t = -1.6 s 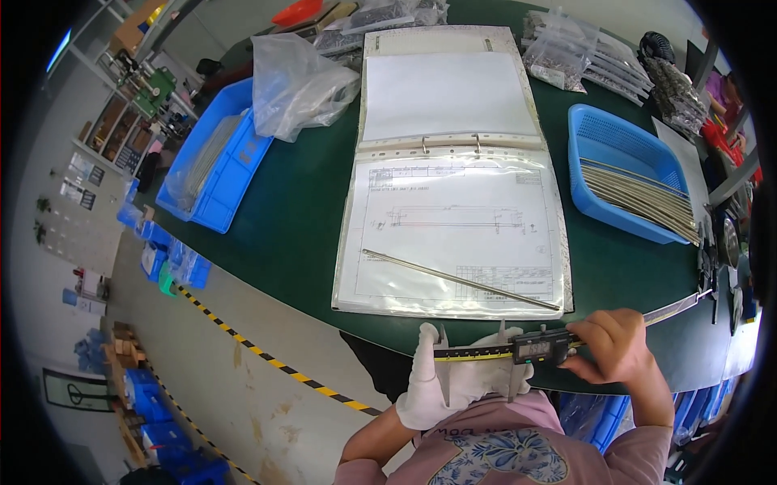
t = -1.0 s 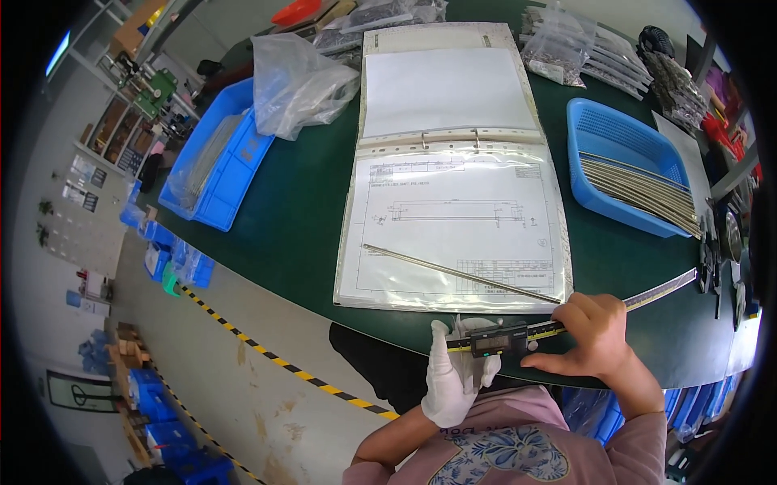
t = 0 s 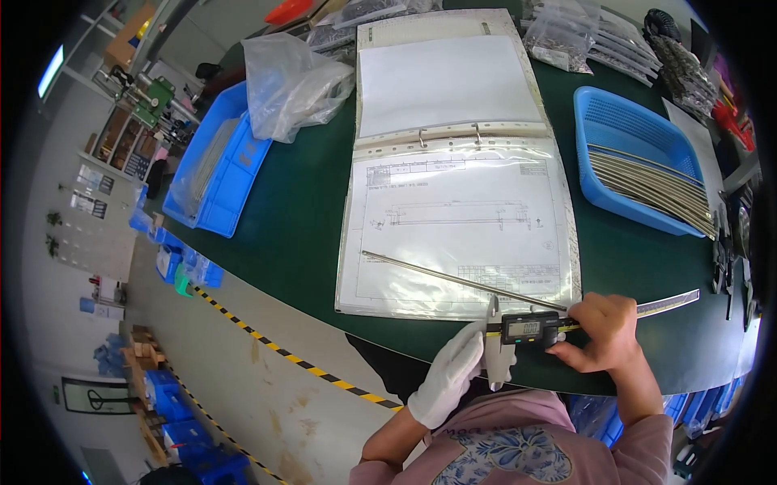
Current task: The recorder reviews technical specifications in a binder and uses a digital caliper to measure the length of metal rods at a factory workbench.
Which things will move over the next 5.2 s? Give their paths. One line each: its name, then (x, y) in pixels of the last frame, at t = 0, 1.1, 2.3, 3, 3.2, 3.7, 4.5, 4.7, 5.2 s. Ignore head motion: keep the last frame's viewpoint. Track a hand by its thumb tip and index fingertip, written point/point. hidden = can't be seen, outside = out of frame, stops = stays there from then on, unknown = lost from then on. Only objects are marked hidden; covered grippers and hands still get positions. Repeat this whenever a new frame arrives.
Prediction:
long digital caliper: (565, 324) (576, 335) (586, 313) (587, 320) stops
thin metal rod: (465, 281) (458, 294) (478, 268) (469, 272) (467, 274) (467, 274) (474, 279) (468, 275) (467, 275)
left hand: (474, 334)/(506, 325) (442, 311)/(450, 285) (458, 281)/(464, 261) (451, 280)/(456, 261) stops
right hand: (547, 348)/(577, 321) (575, 318)/(575, 311) (592, 301)/(589, 288) (593, 307)/(584, 282) (591, 306)/(584, 283) (590, 304)/(583, 284) (589, 303)/(582, 285) (589, 303)/(582, 286) (589, 296)/(584, 284)

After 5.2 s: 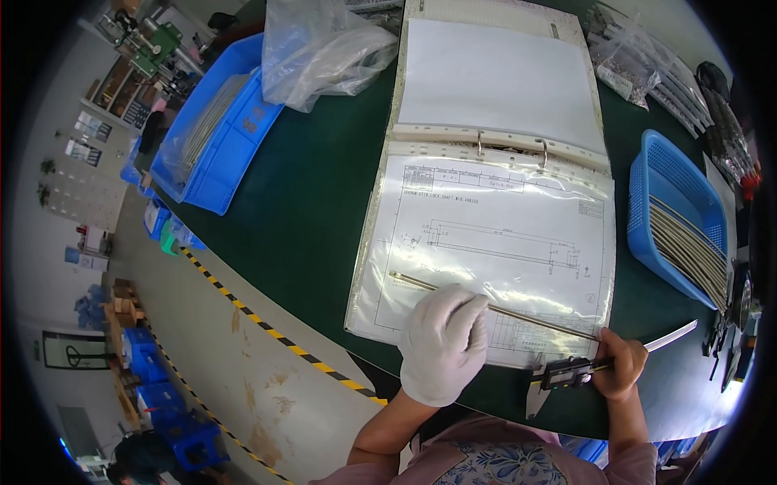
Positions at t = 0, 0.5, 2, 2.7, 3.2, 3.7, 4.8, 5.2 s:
long digital caliper: (595, 366) (594, 367) (594, 363) (603, 372) (606, 380) stops
thin metal rod: (498, 309) (497, 309) (496, 305) (504, 322) (518, 337) stops
left hand: (475, 311)/(482, 299) (476, 311)/(482, 300) (476, 309)/(481, 300) (483, 324)/(491, 308) (494, 331)/(500, 315) stops
right hand: (603, 343)/(604, 333) (600, 349)/(600, 339) (600, 346)/(599, 338) (608, 354)/(608, 346) (616, 372)/(615, 353) (615, 372)/(614, 354) (612, 377)/(614, 356) (613, 370)/(614, 356)

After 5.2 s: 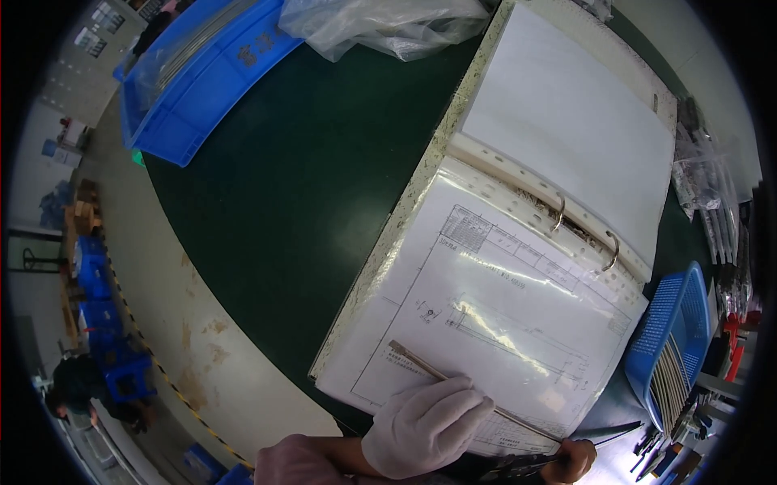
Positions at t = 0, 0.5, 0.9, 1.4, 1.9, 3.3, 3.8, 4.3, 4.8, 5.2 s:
long digital caliper: (546, 458) (549, 457) (548, 458) (547, 459) (547, 458) (524, 470) (506, 457) (496, 457) (509, 437) (510, 433)
thin metal rod: (483, 403) (486, 400) (484, 402) (484, 404) (483, 403) (456, 409) (474, 406) (481, 404) (484, 393) (482, 392)
left hand: (476, 406)/(485, 404) (478, 406)/(487, 403) (476, 406)/(485, 403) (476, 408)/(485, 404) (476, 406)/(485, 404) (446, 404)/(466, 404) (427, 386)/(441, 381) (428, 379)/(440, 374) (427, 367)/(443, 367) (427, 366)/(440, 366)
right hand: (557, 447)/(564, 440) (562, 446)/(566, 440) (561, 448)/(566, 440) (558, 450)/(564, 441) (556, 449)/(564, 440) (531, 464)/(548, 447) (546, 438)/(545, 445) (540, 446)/(546, 444) (537, 435)/(548, 428) (532, 440)/(546, 427)

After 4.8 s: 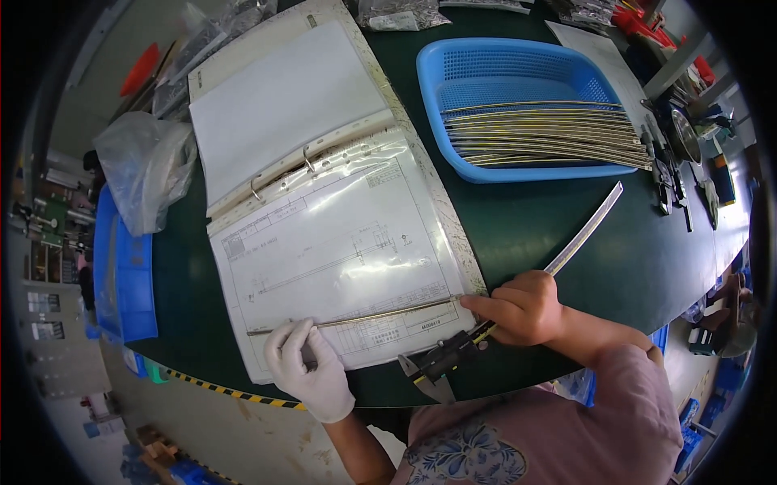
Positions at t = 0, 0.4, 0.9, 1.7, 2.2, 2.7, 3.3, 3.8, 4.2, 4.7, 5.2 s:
long digital caliper: (490, 329) (489, 325) (488, 327) (487, 326) (489, 325) (641, 213) (634, 122) (638, 156) (640, 183) stops
thin metal rod: (354, 319) (354, 319) (354, 318) (352, 319) (350, 317) (361, 309) (350, 311) (351, 315) (350, 314) (356, 324) (271, 375)
left hand: (311, 332)/(307, 324) (311, 332)/(306, 325) (310, 333)/(305, 325) (313, 333)/(308, 326) (314, 330)/(309, 323) (306, 322)/(302, 326) (320, 323)/(314, 317) (322, 330)/(314, 322) (269, 341)/(260, 325) (266, 349)/(264, 346) (181, 414)/(178, 412)
right hand: (485, 309)/(467, 297) (490, 316)/(467, 297) (490, 315)/(464, 297) (483, 312)/(460, 294) (486, 312)/(460, 291) (617, 200)/(635, 164) (624, 108)/(627, 106) (609, 106)/(613, 106) (632, 124)/(635, 116) (664, 184)/(664, 173) (669, 178)/(675, 169)

